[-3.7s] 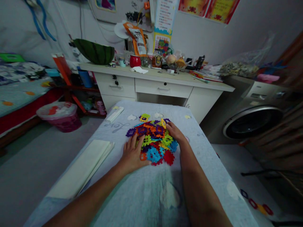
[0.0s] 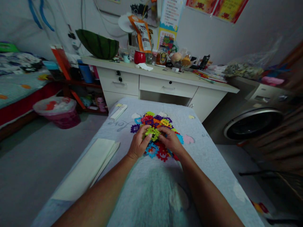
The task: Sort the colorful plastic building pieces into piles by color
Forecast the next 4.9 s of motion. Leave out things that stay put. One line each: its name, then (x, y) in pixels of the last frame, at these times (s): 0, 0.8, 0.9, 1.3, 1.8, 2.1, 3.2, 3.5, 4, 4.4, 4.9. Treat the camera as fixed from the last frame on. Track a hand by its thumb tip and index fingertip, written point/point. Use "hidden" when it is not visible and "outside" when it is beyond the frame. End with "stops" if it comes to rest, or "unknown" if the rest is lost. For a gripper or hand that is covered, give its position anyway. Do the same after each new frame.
lime green frame piece: hidden (157, 130) (160, 129) (159, 129) (186, 118) stops
lime green toothed piece: (152, 134) (146, 131) (149, 131) (154, 134) hidden hidden hidden hidden hidden hidden hidden
purple frame piece: hidden hidden hidden hidden hidden hidden (169, 119) (170, 119) (169, 111) stops
left hand: (152, 136)/(150, 127) (153, 137)/(146, 126) (154, 137)/(146, 125) (157, 141)/(152, 126) (141, 127)/(140, 124) (141, 127)/(141, 124) (141, 127)/(141, 125) (141, 127)/(141, 125) (141, 127)/(141, 125) (141, 127)/(141, 125) (140, 126)/(140, 123)
right hand: (159, 136)/(155, 133) (164, 131)/(159, 129) (166, 131)/(161, 127) (162, 131)/(161, 128) (190, 120)/(189, 118) (190, 118)/(189, 116) (172, 121)/(168, 117) (172, 123)/(170, 117) (170, 115)/(170, 113) (166, 112)/(163, 112) (155, 121)/(152, 122)

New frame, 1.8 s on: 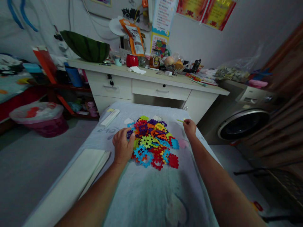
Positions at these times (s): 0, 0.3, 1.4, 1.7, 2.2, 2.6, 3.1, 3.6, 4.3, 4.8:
purple frame piece: hidden hidden (164, 122) (164, 123) (163, 115) stops
red frame piece: hidden hidden hidden hidden hidden hidden hidden hidden (148, 126) (161, 122)
right hand: (184, 123)/(183, 122) (184, 121)/(183, 119) (167, 125)/(163, 121) (167, 127)/(164, 121) (164, 119)/(165, 117) (160, 116)/(157, 116) (149, 126)/(146, 127) unknown

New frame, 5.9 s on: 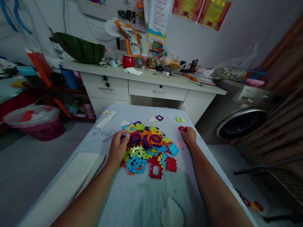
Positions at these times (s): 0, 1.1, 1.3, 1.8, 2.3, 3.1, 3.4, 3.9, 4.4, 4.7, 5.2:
yellow frame piece: hidden (180, 128) (185, 141) (186, 141) (187, 142) stops
solid blue square piece: (173, 149) (173, 149) (173, 149) (173, 149) (173, 149) (186, 138) (194, 144) (195, 159) stops
right hand: (182, 131)/(183, 129) (182, 132)/(181, 133) (189, 141)/(190, 142) (186, 146)/(185, 139) (175, 147)/(174, 143) (188, 137)/(190, 136) (199, 146)/(199, 146) (194, 164)/(194, 155) (186, 159)/(185, 151) (174, 151)/(171, 143) (180, 149)/(177, 143)

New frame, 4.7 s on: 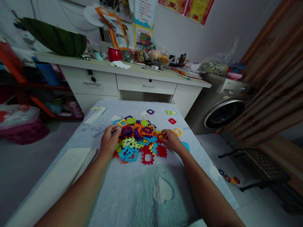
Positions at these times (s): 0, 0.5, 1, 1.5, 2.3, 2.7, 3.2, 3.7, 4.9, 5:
red cutout piece: (161, 137) (165, 136) (173, 120) stops
solid lime green piece: hidden (160, 134) (160, 134) (160, 134) (162, 132) (169, 115) (169, 111) stops
right hand: (164, 140)/(162, 133) (170, 137)/(167, 133) (176, 122)/(175, 120) (178, 122)/(177, 121) (160, 135)/(163, 131) (168, 118)/(170, 116) (169, 113)/(171, 112) (169, 114)/(170, 113) (175, 132)/(176, 126) (175, 134)/(176, 128)

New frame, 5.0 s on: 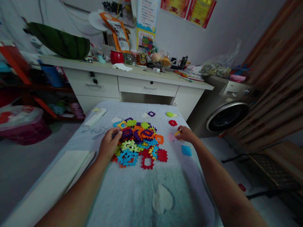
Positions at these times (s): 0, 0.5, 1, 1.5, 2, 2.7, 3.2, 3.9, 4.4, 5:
solid red square piece: (162, 155) (162, 155) (162, 155) (162, 155) (164, 151) (175, 131) (171, 122) stops
orange cutout piece: (160, 139) (160, 139) (160, 139) (160, 139) (160, 139) (160, 139) (160, 139) (160, 139) (177, 143) (186, 162)
right hand: (176, 137)/(178, 131) (181, 146)/(182, 138) (186, 148)/(183, 144) (182, 150)/(180, 142) (163, 160)/(160, 148) (173, 130)/(174, 131) (173, 121)/(174, 118) (164, 138)/(162, 137) (183, 144)/(184, 143) (185, 168)/(187, 157)

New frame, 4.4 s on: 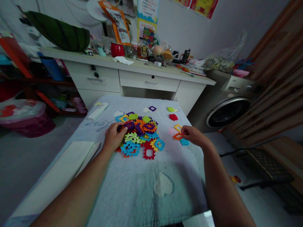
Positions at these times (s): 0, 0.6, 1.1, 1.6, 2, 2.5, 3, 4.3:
orange cutout piece: (178, 136) (186, 154) (192, 159) stops
purple cutout piece: (149, 127) (149, 127) (149, 127) (150, 127) (153, 123) (154, 109) stops
left hand: (126, 128)/(124, 125) (125, 128)/(123, 124) (123, 127)/(122, 124) (121, 126)/(121, 124) (119, 126)/(119, 124) (116, 127)/(116, 124) (118, 128)/(118, 124) (80, 163)/(74, 156)
right hand: (183, 137)/(184, 136) (184, 159)/(186, 150) (190, 160)/(190, 150) (151, 130)/(152, 125) (154, 127)/(153, 124) (156, 112)/(156, 110) (156, 116)/(155, 113) (161, 138)/(160, 136)

